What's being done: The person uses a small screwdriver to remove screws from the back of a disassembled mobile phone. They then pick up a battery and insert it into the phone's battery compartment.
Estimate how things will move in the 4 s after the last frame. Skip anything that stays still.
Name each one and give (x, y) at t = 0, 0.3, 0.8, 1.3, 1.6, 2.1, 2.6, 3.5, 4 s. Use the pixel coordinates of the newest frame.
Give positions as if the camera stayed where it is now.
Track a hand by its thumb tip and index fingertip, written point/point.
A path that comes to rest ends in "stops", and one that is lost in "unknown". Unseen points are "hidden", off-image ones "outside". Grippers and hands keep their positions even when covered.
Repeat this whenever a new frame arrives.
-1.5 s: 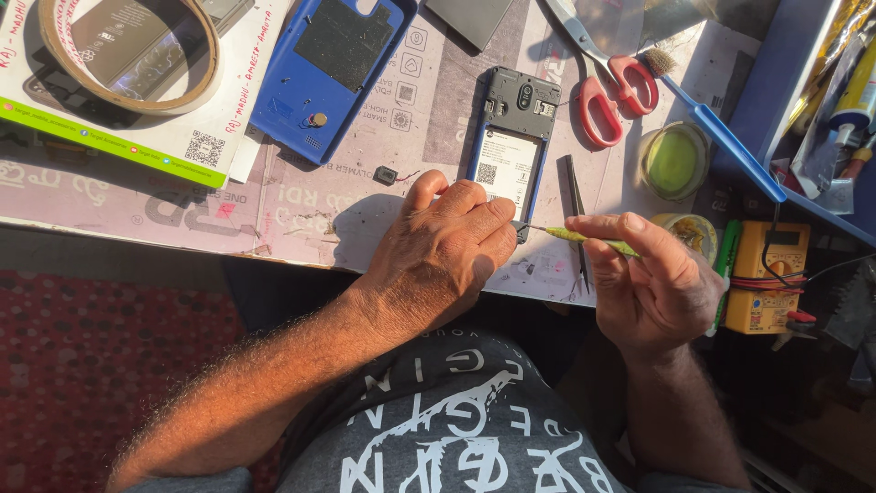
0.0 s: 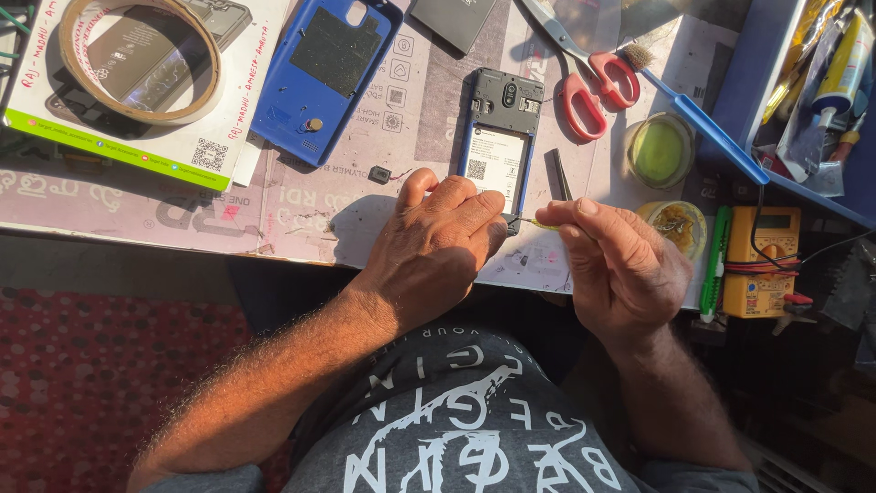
small green screwdriver: (569, 229) (569, 229) (569, 225) (570, 216) (570, 212) (582, 199) (611, 295) (603, 235) (646, 259)
opened mobile phone body: (498, 151) (498, 151) (498, 151) (498, 151) (498, 151) (498, 151) (498, 151) (514, 170) (540, 196)
left hand: (496, 239)/(496, 230) (496, 239)/(496, 233) (496, 234)/(495, 228) (481, 237)/(495, 225) (484, 234)/(498, 222) (478, 228)/(493, 223) (488, 242)/(507, 196) (520, 265)/(525, 194) (535, 259)/(538, 234)
right hand: (560, 226)/(580, 201) (563, 229)/(586, 201) (561, 222)/(578, 194) (556, 220)/(570, 187) (562, 214)/(583, 171) (574, 195)/(613, 152) (597, 300)/(637, 262) (536, 233)/(541, 202) (562, 237)/(590, 202)

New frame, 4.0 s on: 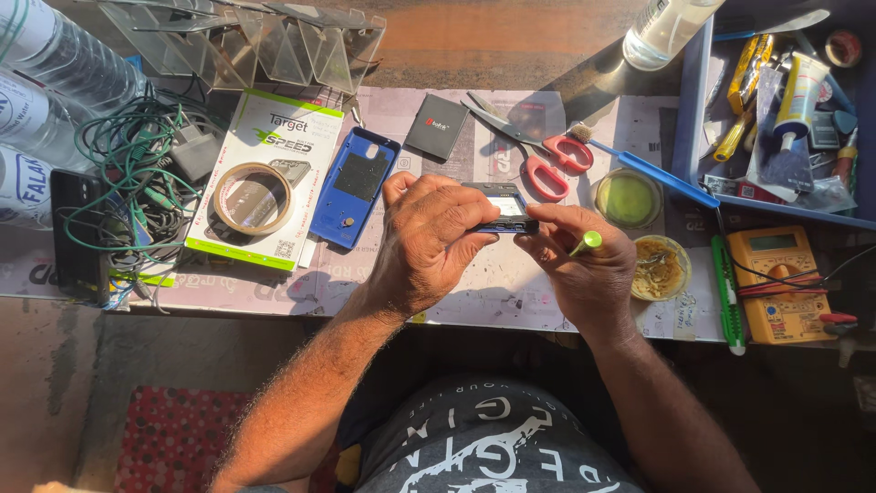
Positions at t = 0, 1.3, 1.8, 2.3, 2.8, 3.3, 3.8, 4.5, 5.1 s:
small green screwdriver: (583, 246) (583, 250) (573, 264) (571, 267) (571, 270) (573, 269) (595, 258) (592, 269) (549, 295)
opened mobile phone body: (498, 208) (511, 214) (514, 212) (511, 216) (509, 215) (511, 215) (506, 212) (499, 205) (503, 191)
left hand: (499, 243)/(494, 216) (509, 247)/(506, 220) (516, 251)/(513, 221) (513, 253)/(511, 223) (509, 252)/(510, 222) (511, 250)/(509, 219) (496, 245)/(489, 219) (491, 253)/(493, 229) (469, 266)/(478, 249)
right hand: (522, 242)/(534, 210) (524, 239)/(534, 218) (516, 237)/(523, 215) (516, 237)/(523, 218) (518, 239)/(524, 216) (513, 235)/(524, 218) (531, 235)/(542, 217) (527, 252)/(534, 227) (529, 265)/(523, 248)

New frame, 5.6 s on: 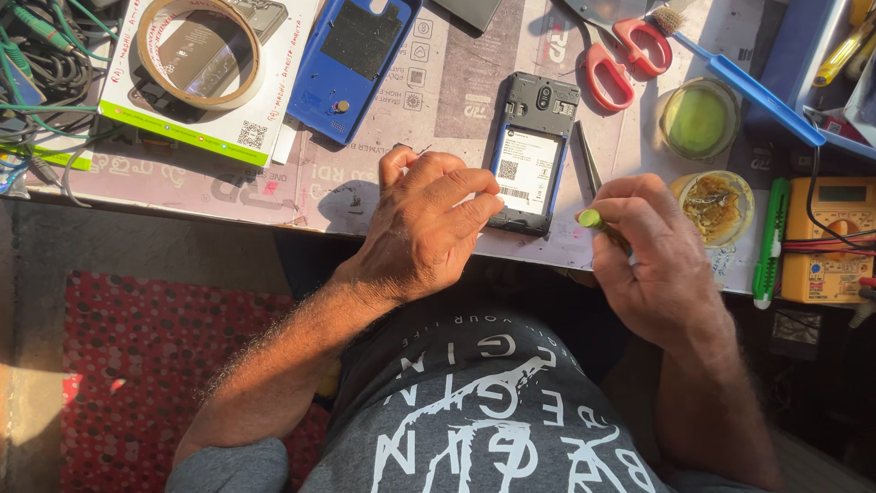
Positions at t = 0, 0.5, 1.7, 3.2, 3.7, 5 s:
small green screwdriver: (600, 225) (620, 176) (429, 94) (557, 211) (558, 218) (535, 269)
left hand: (483, 221)/(497, 207) (496, 246)/(499, 232) (372, 143)/(330, 106) (483, 218)/(468, 209) (480, 216)/(473, 217) (471, 257)/(470, 240)
right hand: (594, 237)/(593, 218) (618, 181)/(668, 141) (440, 86)/(458, 48) (582, 216)/(641, 182) (580, 217)/(637, 189) (539, 283)/(568, 260)

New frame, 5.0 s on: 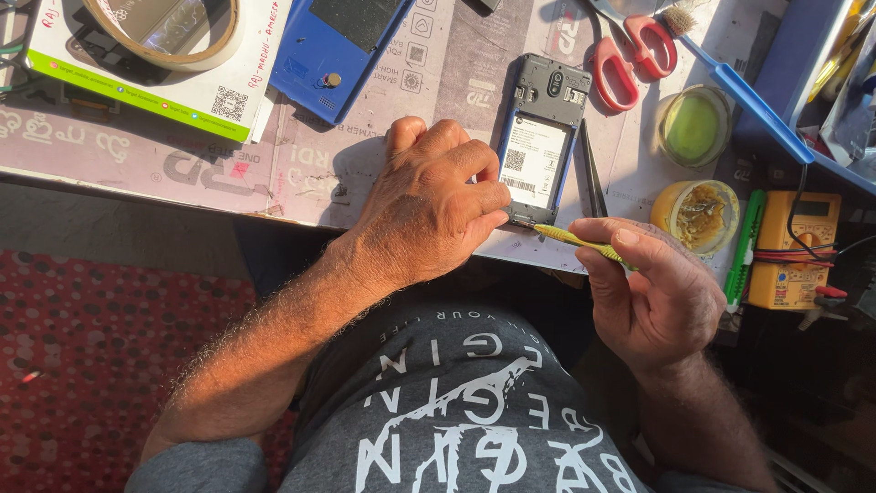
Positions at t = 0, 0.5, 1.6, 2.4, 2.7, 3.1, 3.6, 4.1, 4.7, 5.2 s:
small green screwdriver: (580, 241) (572, 241) (561, 236) (554, 236) (562, 236) (563, 233) (580, 215) (400, 3) outside outside
left hand: (503, 222)/(504, 203) (505, 222)/(500, 206) (487, 225)/(500, 206) (488, 223)/(495, 209) (488, 225)/(495, 211) (488, 227)/(496, 211) (497, 226)/(500, 215) (521, 247)/(492, 247) (521, 237)/(488, 236) (470, 148)/(444, 129)
right hand: (582, 256)/(621, 234) (576, 251)/(616, 232) (559, 233)/(573, 208) (538, 241)/(560, 216) (542, 236)/(578, 206) (548, 239)/(569, 208) (565, 207)/(592, 155) outside outside outside

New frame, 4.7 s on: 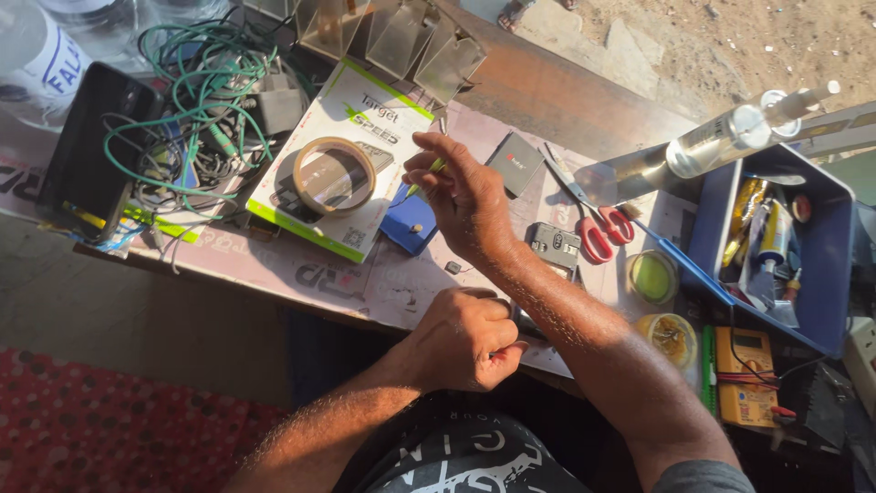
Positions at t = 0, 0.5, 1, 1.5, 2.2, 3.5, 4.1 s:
small green screwdriver: (427, 174) (500, 176) (573, 222) (571, 235) (579, 247) (595, 325) (577, 316)
left hand: (515, 348)/(492, 347) (481, 284)/(469, 270) (503, 266)/(498, 238) (504, 264)/(502, 258) (511, 269)/(505, 267) (491, 314)/(502, 296) (485, 331)/(510, 294)
right hand: (426, 173)/(425, 139) (506, 166)/(522, 123) (595, 207)/(612, 175) (593, 221)/(608, 190) (590, 242)/(613, 211) (593, 332)/(621, 307) (569, 319)/(588, 293)

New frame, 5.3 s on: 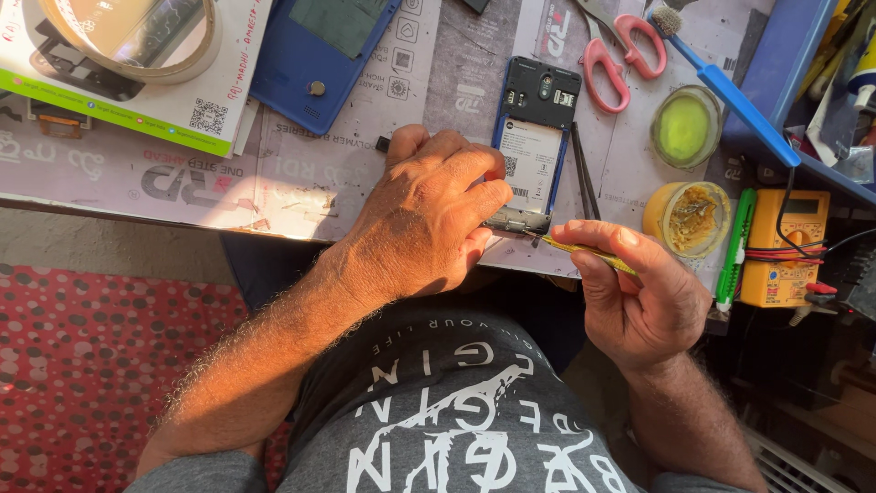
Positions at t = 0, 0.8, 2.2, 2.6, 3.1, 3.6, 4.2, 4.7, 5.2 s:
small green screwdriver: (591, 253) (586, 250) (574, 230) (599, 235) (600, 241) (572, 229) (583, 221) (591, 204) (592, 218)
left hand: (482, 238)/(501, 201) (446, 202)/(492, 169) (469, 215)/(486, 202) (470, 214)/(486, 205) (472, 204)/(487, 206) (476, 213)/(490, 211) (467, 216)/(493, 207) (494, 229)/(489, 227) (491, 223)/(482, 225)
right hand: (583, 257)/(620, 228) (578, 250)/(610, 218) (570, 236)/(620, 191) (598, 238)/(657, 200) (597, 241)/(649, 205) (564, 231)/(612, 191) (582, 222)/(637, 184) (595, 204)/(652, 158) (589, 219)/(656, 180)

